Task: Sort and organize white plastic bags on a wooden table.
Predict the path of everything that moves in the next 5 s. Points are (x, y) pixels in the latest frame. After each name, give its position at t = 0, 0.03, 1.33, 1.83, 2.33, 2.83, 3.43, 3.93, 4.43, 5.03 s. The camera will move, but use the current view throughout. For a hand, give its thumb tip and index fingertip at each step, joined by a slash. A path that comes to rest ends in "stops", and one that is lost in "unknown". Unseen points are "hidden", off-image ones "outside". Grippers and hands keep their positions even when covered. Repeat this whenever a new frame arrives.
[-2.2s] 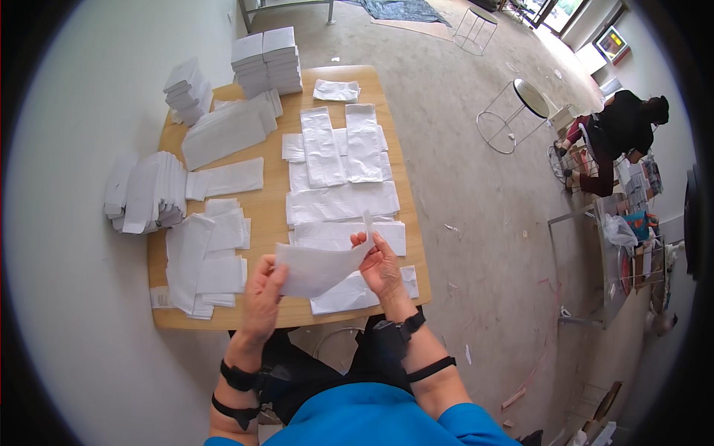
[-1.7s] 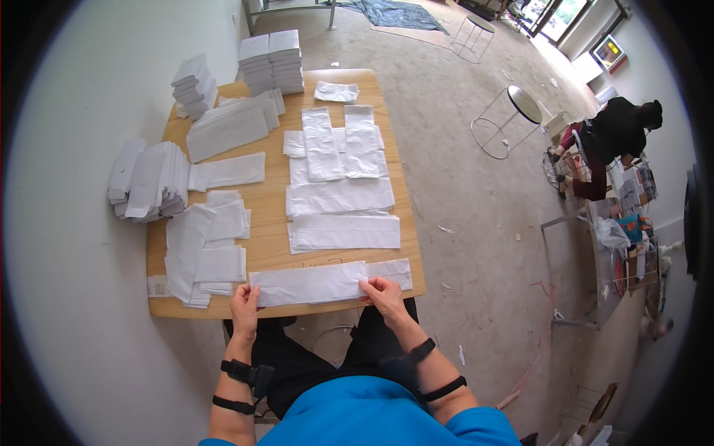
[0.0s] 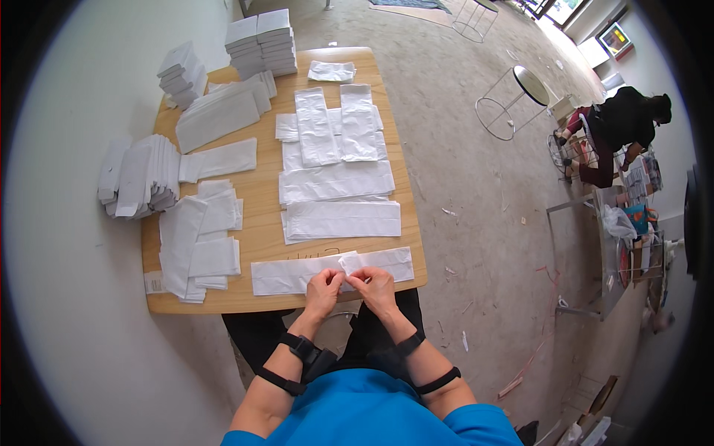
long white plastic bag: (301, 275) (301, 276) (271, 277) (271, 276) (272, 277) (276, 279) (275, 280) (265, 280) stops
long white plastic bag: (389, 263) (389, 263) (389, 263) (382, 267) (383, 267) (382, 267) (347, 268) (336, 273) stops
left hand: (344, 274)/(343, 276) (343, 274)/(343, 276) (186, 296)/(177, 292) (317, 308)/(289, 273) (314, 311)/(288, 276) (354, 277)/(352, 265) (341, 269)/(333, 257) (322, 272)/(302, 256) (314, 268)/(298, 254) (320, 270)/(321, 271)
right hand: (349, 277)/(354, 278) (350, 277)/(354, 277) (363, 270)/(361, 262) (403, 261)/(406, 254) (406, 261)/(409, 254) (404, 263)/(412, 262) (349, 275)/(361, 254) (363, 266)/(367, 267) (363, 264)/(367, 267) (354, 262)/(353, 262)

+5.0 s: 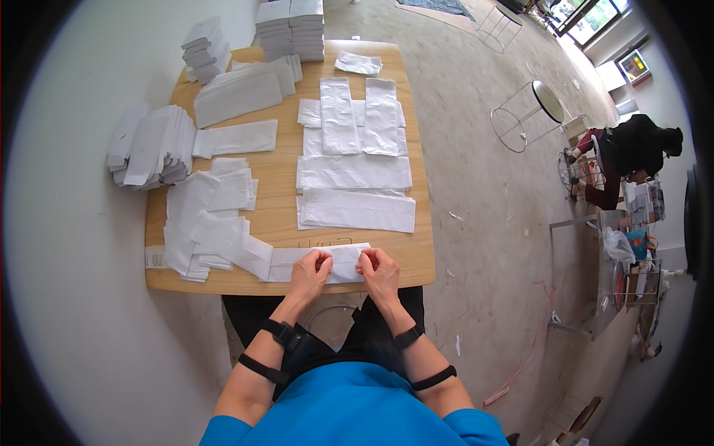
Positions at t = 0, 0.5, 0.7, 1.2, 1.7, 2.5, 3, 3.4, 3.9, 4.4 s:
long white plastic bag: (276, 264) (276, 264) (276, 264) (268, 258) (266, 258) (359, 263) stops
left hand: (329, 259)/(330, 260) (299, 271)/(289, 254) (230, 263)/(216, 256) (203, 232)/(193, 232) (278, 261)/(275, 260) (318, 297)/(297, 265) (323, 302)/(310, 269) (324, 298)/(314, 266) stops
right hand: (364, 254)/(362, 254) (390, 258)/(386, 258) (388, 268)/(385, 269) (382, 278)/(379, 277) (313, 284)/(314, 272) (406, 256)/(401, 256) (406, 255)/(400, 255) (412, 255)/(408, 258) (410, 255)/(407, 257) (415, 254)/(428, 244)

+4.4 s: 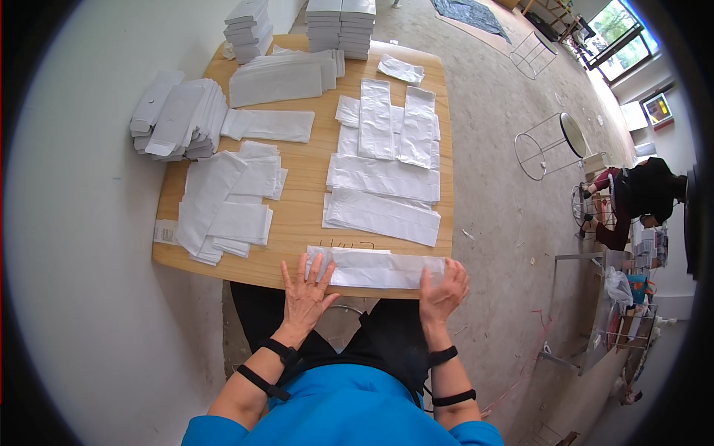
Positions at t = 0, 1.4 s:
left hand: (336, 297)/(332, 263) (314, 269)/(312, 272)
right hand: (433, 268)/(447, 261) (353, 257)/(343, 257)

